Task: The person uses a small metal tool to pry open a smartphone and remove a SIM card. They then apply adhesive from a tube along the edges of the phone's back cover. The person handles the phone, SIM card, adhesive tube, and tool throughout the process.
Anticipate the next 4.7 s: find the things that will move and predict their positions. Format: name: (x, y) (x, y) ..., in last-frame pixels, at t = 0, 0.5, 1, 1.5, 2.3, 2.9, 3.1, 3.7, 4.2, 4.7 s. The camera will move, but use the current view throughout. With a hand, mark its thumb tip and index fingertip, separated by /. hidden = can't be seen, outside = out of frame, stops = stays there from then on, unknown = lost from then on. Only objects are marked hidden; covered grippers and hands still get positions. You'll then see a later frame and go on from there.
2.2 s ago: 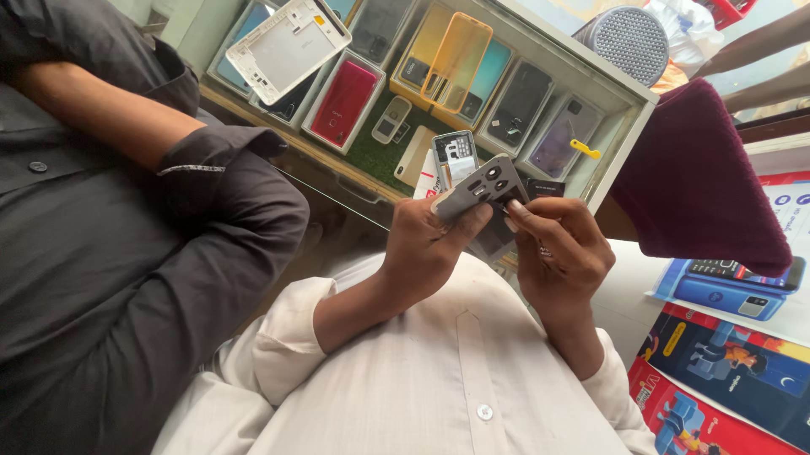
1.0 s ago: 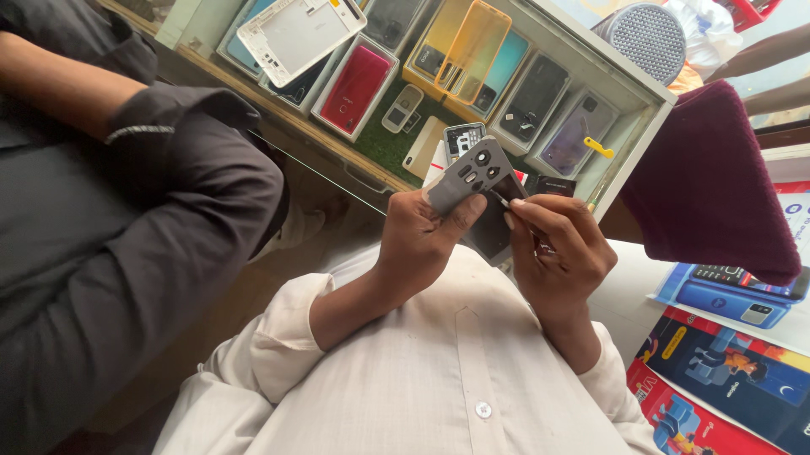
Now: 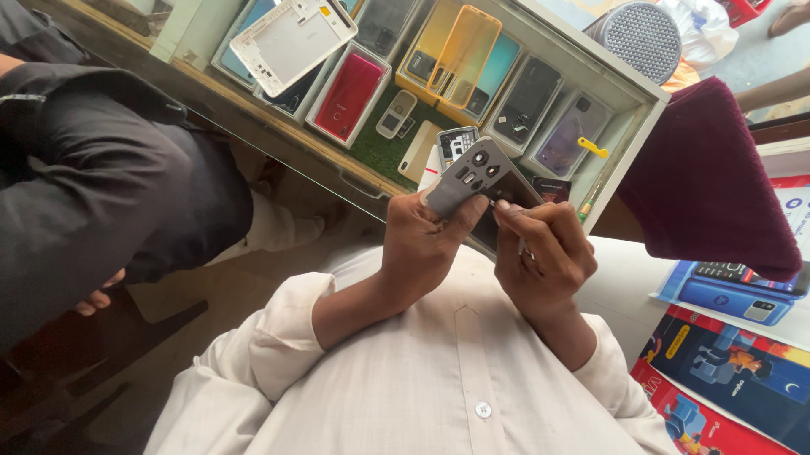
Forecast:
thin metal tool: (499, 205) (494, 198) (496, 197) (499, 196) (506, 209) (507, 208) (507, 207) (516, 212) (519, 218) (520, 218)
right hand: (501, 207)/(504, 205) (499, 199)/(499, 199) (505, 201)/(505, 194) (503, 197)/(512, 196) (505, 214)/(521, 208) (503, 210)/(523, 216) (504, 213)/(520, 215) (510, 210)/(525, 208) (513, 218)/(523, 206) (518, 211)/(526, 215)

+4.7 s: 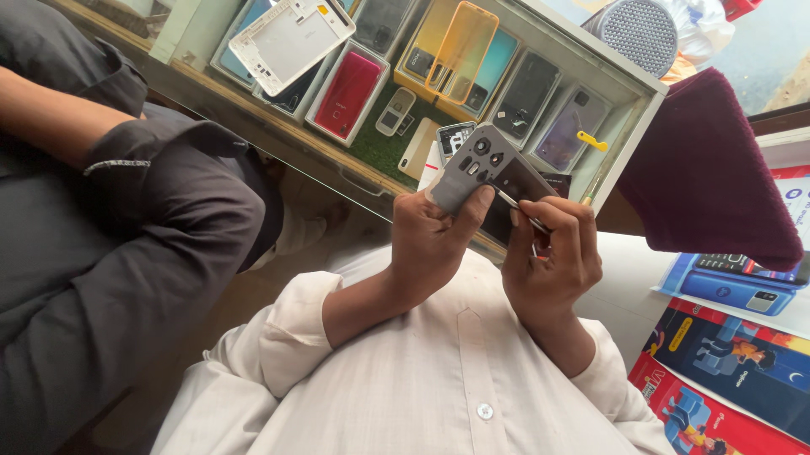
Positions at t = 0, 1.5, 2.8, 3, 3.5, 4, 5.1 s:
gray phone back cover: (495, 190) (491, 193) (471, 181) (460, 175) (441, 166) (421, 171) (415, 186)
thin metal tool: (521, 211) (515, 216) (488, 191) (477, 187) (457, 171) (442, 175) (451, 195)
left hand: (486, 190)/(483, 212) (480, 199)/(488, 205) (468, 179)/(471, 197) (457, 178)/(460, 195) (436, 165)/(444, 187) (418, 178)/(421, 162) (413, 199)/(419, 211)
right hand: (519, 204)/(528, 208) (508, 214)/(521, 209) (487, 193)/(497, 201) (478, 188)/(488, 196) (459, 173)/(468, 178) (449, 178)/(454, 170) (429, 178)/(428, 170)

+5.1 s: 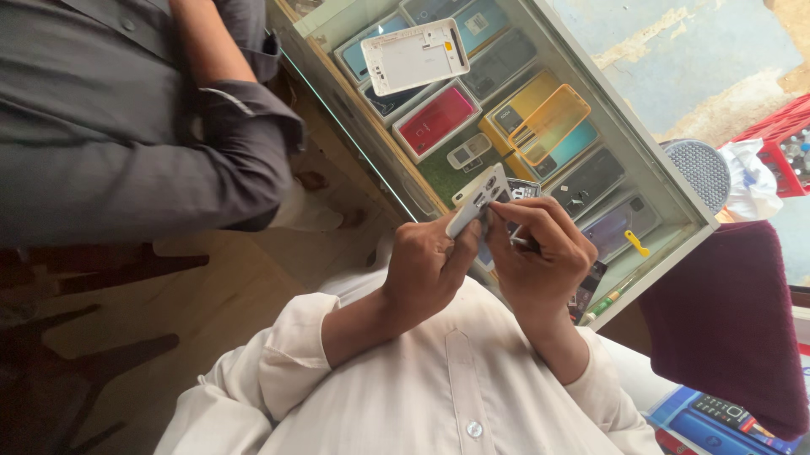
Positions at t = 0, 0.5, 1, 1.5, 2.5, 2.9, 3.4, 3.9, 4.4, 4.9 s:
gray phone back cover: (481, 212) (484, 207) (496, 205) (516, 201) (533, 228) (509, 237) (462, 216) (447, 224) (437, 184) (447, 168)
thin metal tool: (509, 233) (510, 236) (512, 228) (524, 227) (591, 231) (649, 294) (567, 396) (570, 368) (544, 301) (529, 264)
left hand: (477, 222)/(474, 236) (483, 221)/(477, 233) (488, 214)/(489, 222) (506, 210)/(496, 228) (518, 222)/(494, 246) (487, 205)/(501, 220) (440, 188)/(451, 198) (430, 206)/(440, 213) (446, 174)/(438, 138) (491, 221)/(491, 216)
right hand: (494, 211)/(499, 203) (499, 215)/(502, 203) (506, 219)/(507, 203) (522, 214)/(528, 202) (584, 226)/(588, 224) (613, 281)/(606, 279) (550, 374)/(552, 379) (566, 366)/(558, 364) (571, 280)/(563, 278) (570, 258)/(557, 254)

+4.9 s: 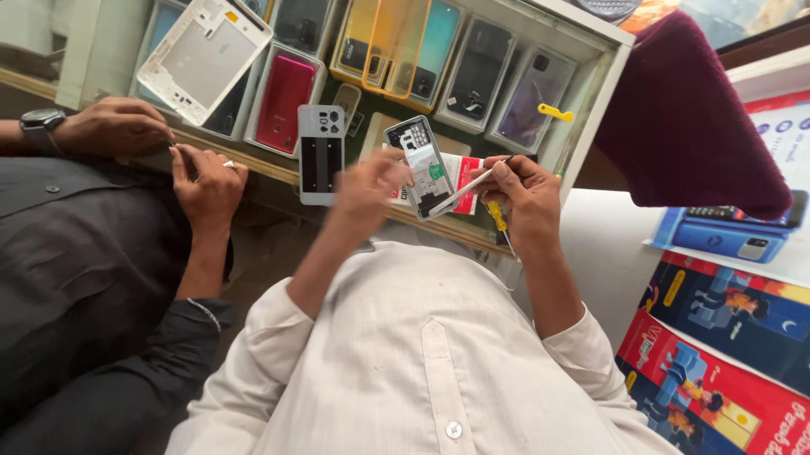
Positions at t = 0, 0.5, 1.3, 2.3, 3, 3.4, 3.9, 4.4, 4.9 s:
thin metal tool: (464, 190) (415, 162) (427, 145) (433, 190) (449, 194) (454, 207) (434, 221) (435, 214) (456, 212)
small flat yellow-handled tool: (554, 112) (547, 112) (449, 172) (448, 194) hidden hidden (571, 140) (540, 139) (541, 143)
left hand: (406, 170)/(405, 161) (407, 180)/(418, 197) (415, 175)/(429, 190) (431, 192)/(435, 204) (450, 210)/(430, 212) (452, 218)/(429, 229) (437, 229)/(418, 255) (435, 222)/(424, 256) (461, 222)/(455, 233)
right hand: (500, 163)/(488, 164) (521, 103)/(543, 92) (456, 176)/(462, 175) (448, 189)/(458, 188) (453, 190)/(450, 203) (488, 191)/(482, 202) (578, 141)/(569, 143) (513, 122)/(525, 108) (470, 197)/(472, 199)

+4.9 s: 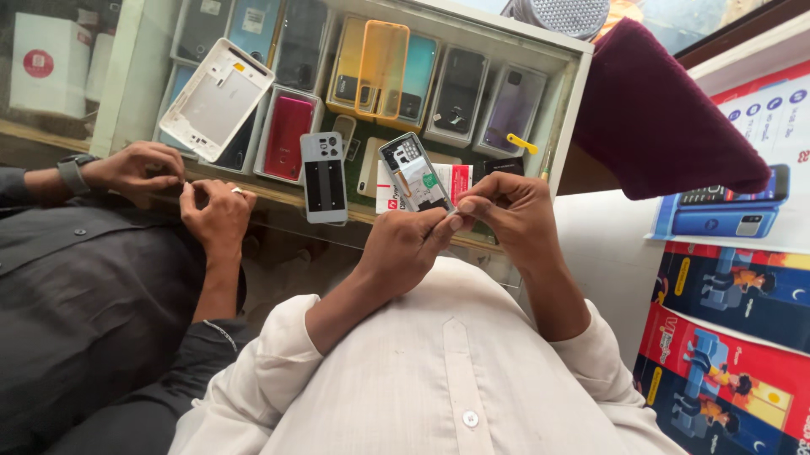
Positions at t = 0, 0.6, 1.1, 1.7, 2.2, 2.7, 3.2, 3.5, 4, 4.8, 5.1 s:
thin metal tool: (452, 214) (471, 185) (441, 203) (466, 220) (455, 226) (477, 229) (472, 222) (489, 235) (476, 244) (430, 215) (486, 219)
left hand: (457, 221)/(454, 235) (456, 200)/(446, 235) (444, 204)/(452, 240) (468, 230)/(466, 223) (462, 230)/(465, 223) (464, 236)/(471, 245) (455, 232)/(465, 237) (468, 246)/(474, 239) (466, 252)/(472, 245) (422, 184)/(432, 192) (465, 212)/(467, 212)
right hand: (463, 199)/(466, 202) (489, 190)/(488, 200) (652, 200)/(651, 213) (479, 208)/(483, 199) (476, 199)/(484, 216) (530, 199)/(513, 213) (614, 220)/(618, 218) (596, 204)/(609, 194) (554, 188)/(549, 198) (626, 252)/(647, 238) (514, 217)/(516, 214)

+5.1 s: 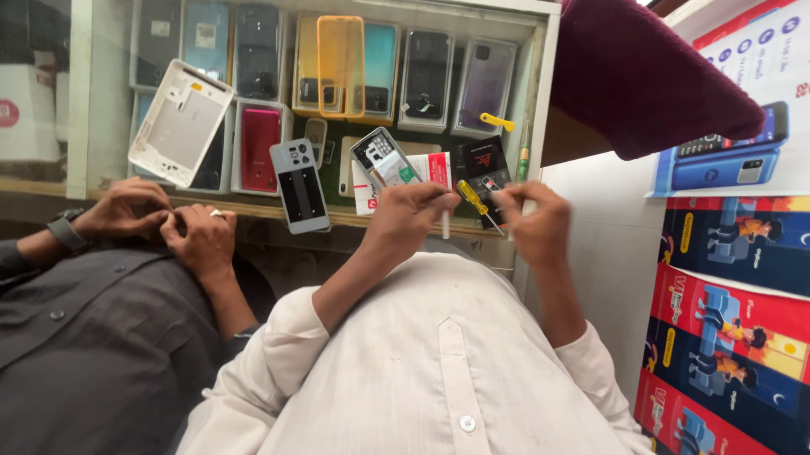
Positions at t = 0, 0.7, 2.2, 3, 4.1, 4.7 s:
thin metal tool: (445, 217) (462, 123) (443, 132) stops
left hand: (449, 200)/(452, 199) (434, 185)/(442, 179) (324, 307)/(340, 286) (344, 200)/(352, 193) (422, 193)/(424, 187) (387, 186)/(394, 185)
right hand: (503, 196)/(505, 194) (483, 143)/(488, 139) (431, 101)/(424, 93) (647, 156)/(650, 151) (446, 184)/(446, 184) (417, 97)/(412, 80)

